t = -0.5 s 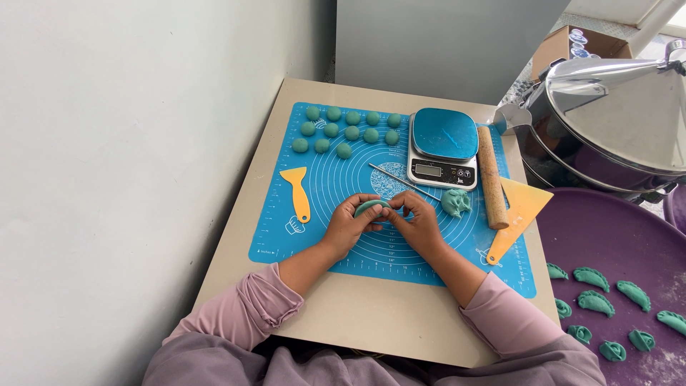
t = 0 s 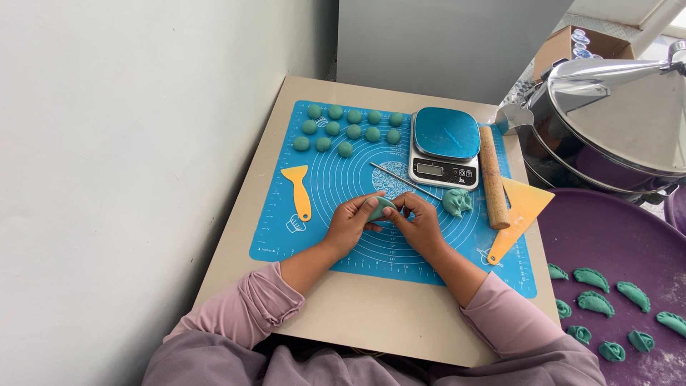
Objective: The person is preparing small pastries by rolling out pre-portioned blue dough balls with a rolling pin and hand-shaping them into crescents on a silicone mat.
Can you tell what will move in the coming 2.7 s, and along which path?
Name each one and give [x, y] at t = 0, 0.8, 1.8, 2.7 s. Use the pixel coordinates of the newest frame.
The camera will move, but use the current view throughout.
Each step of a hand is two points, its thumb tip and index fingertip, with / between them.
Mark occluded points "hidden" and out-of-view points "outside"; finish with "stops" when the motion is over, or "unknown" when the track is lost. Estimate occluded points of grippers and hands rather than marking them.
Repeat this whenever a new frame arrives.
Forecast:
left hand: [374, 199]/[383, 192] [377, 201]/[382, 197] [366, 204]/[364, 196] [369, 219]/[374, 206]
right hand: [384, 207]/[386, 210] [391, 201]/[387, 203] [398, 196]/[395, 197] [393, 206]/[392, 201]

